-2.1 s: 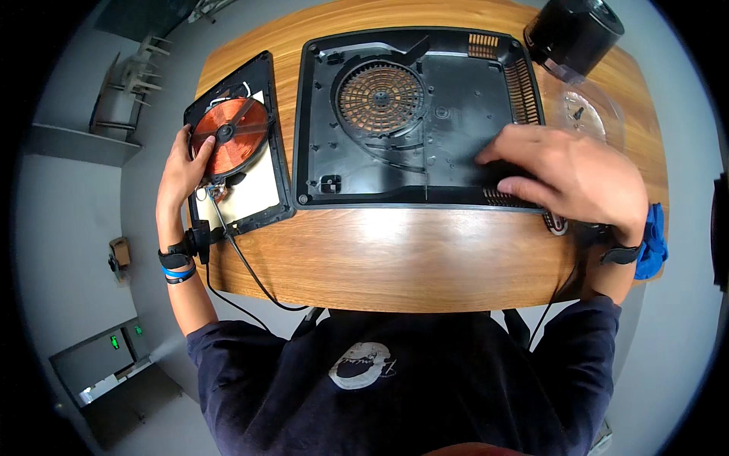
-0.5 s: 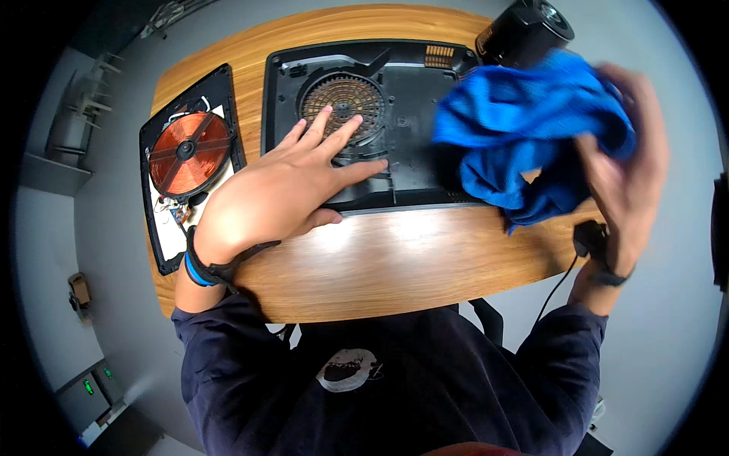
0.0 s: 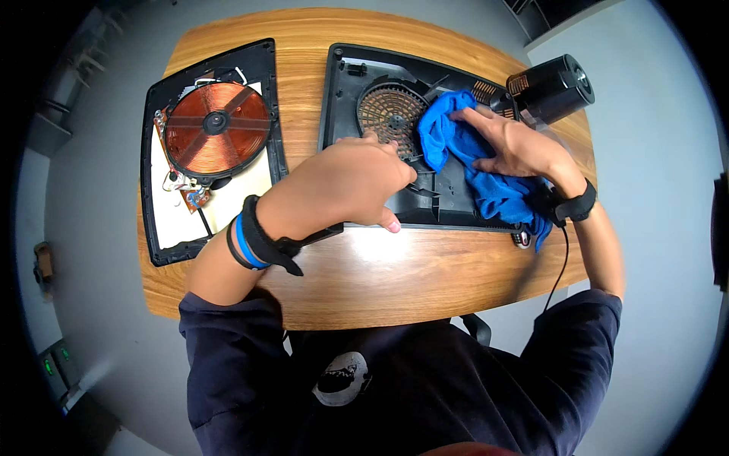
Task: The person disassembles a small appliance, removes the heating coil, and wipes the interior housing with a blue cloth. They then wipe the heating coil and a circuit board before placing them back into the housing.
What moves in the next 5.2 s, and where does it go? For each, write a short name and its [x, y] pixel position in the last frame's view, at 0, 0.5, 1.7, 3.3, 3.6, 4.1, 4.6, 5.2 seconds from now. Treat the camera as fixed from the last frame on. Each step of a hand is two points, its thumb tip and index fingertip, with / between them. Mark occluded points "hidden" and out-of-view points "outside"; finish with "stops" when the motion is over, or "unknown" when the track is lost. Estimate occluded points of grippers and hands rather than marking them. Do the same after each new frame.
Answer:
blue cloth: [478, 160] [481, 154] [487, 152] [500, 154] [495, 162] [483, 141] [474, 126] [468, 126]
left hand: [387, 231]/[409, 175] [387, 228]/[405, 175] [393, 221]/[412, 168] [387, 232]/[405, 181] [387, 234]/[405, 179] [383, 230]/[404, 173] [371, 235]/[395, 178] [373, 236]/[400, 180]
right hand: [477, 166]/[453, 115] [468, 132]/[446, 96] [453, 114]/[436, 90] [475, 111]/[458, 90] [465, 147]/[458, 119] [490, 178]/[461, 122] [469, 163]/[449, 130] [490, 163]/[470, 146]

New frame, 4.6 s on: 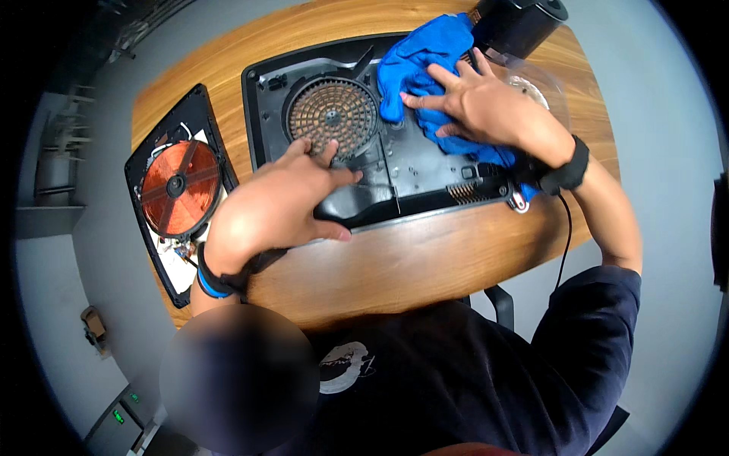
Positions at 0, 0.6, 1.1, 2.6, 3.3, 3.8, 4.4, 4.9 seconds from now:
blue cloth: [435, 85] [424, 88] [428, 107] [431, 110] [445, 85] [470, 127] [483, 185] [480, 188]
right hand: [441, 127]/[408, 99] [461, 124]/[432, 111] [451, 143]/[419, 110] [462, 163]/[448, 79] [486, 73]/[437, 60] [499, 139]/[455, 93] [527, 183]/[493, 160] [533, 206]/[493, 183]

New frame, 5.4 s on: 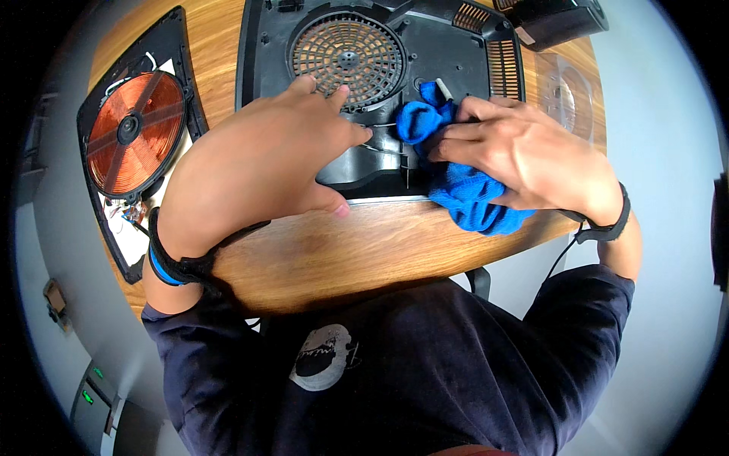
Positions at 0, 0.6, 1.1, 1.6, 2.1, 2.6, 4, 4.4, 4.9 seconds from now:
blue cloth: [461, 169] [478, 171] [486, 176] [508, 196] [557, 210] [516, 193] [535, 188] [531, 194] [530, 196]
black plastic appliance housing with vent grille: [390, 89] [390, 88] [391, 89] [391, 90] [404, 93] [399, 92] stops
left hand: [331, 209]/[361, 131] [331, 206]/[359, 128] [331, 203]/[359, 127] [316, 201]/[354, 127] [331, 201]/[370, 127] [326, 201]/[364, 128] [315, 203]/[354, 128] stops
right hand: [492, 182]/[451, 150] [494, 182]/[462, 141] [494, 192]/[470, 146] [533, 237]/[507, 182] [567, 226]/[560, 187] [529, 223]/[510, 175] [544, 184]/[542, 171] [540, 180]/[544, 163] [538, 185]/[536, 170]

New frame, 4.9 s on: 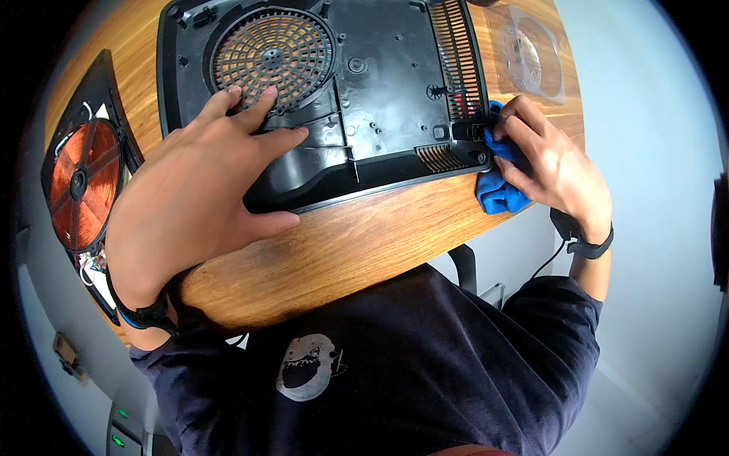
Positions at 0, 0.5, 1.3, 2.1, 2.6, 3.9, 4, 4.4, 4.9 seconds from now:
right hand: [508, 151]/[503, 135] [500, 135]/[504, 123] [495, 131]/[496, 120] [498, 107]/[503, 89] [506, 154]/[486, 129] [498, 142]/[490, 129] [505, 139]/[500, 128] [495, 155]/[479, 125] [504, 158]/[489, 134]

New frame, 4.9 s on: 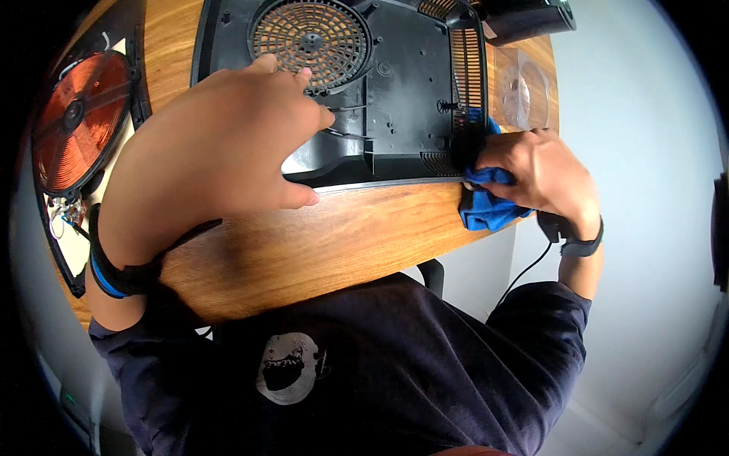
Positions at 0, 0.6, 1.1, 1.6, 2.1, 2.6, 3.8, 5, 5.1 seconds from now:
blue cloth: [487, 192] [499, 171] [509, 103] [495, 133] [499, 124] [502, 122] [503, 139] [473, 122] [486, 109]
left hand: [291, 190]/[318, 110] [293, 195]/[317, 116] [294, 197]/[317, 118] [293, 195]/[322, 118] [295, 195]/[321, 117] [294, 193]/[322, 117] [291, 197]/[317, 116] [309, 203]/[323, 125] [310, 206]/[322, 128]
right hand: [492, 177]/[481, 154] [509, 129]/[478, 113] [520, 43]/[504, 20] [498, 130]/[478, 113] [466, 64]/[456, 42] [476, 45]/[457, 21] [515, 98]/[488, 79] [452, 100]/[420, 65] [461, 79]/[429, 35]

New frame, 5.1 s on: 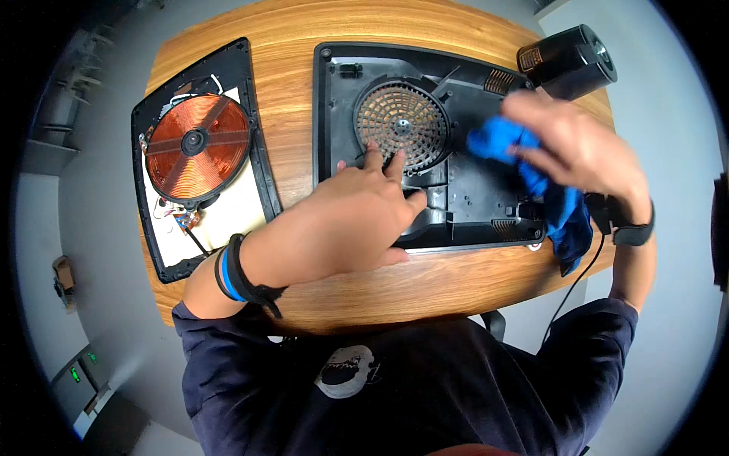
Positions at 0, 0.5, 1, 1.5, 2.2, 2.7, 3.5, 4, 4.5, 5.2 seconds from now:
blue cloth: [540, 180] [536, 154] [538, 168] [529, 165] [518, 160] [510, 139] [481, 145] [458, 142] [487, 167] [488, 153]
black plastic appliance housing with vent grille: [432, 145] [436, 156] [428, 154] [427, 162] [427, 165] [430, 167] [425, 168] stops
left hand: [398, 251]/[413, 189] [399, 250]/[423, 205] [349, 164]/[373, 123] [352, 195]/[359, 149] [368, 206]/[359, 172] [370, 203]/[362, 173] [364, 188]/[360, 166] [368, 188]/[362, 164] [356, 187]/[361, 162] [313, 190]/[318, 97]
right hand: [522, 154]/[495, 117] [463, 82]/[430, 68] [452, 101]/[437, 75] [442, 110]/[440, 82] [468, 97]/[454, 90] [450, 77]/[434, 62] [367, 77]/[365, 65] [358, 94]/[359, 82] [371, 75]/[364, 68] [358, 83]/[342, 77]

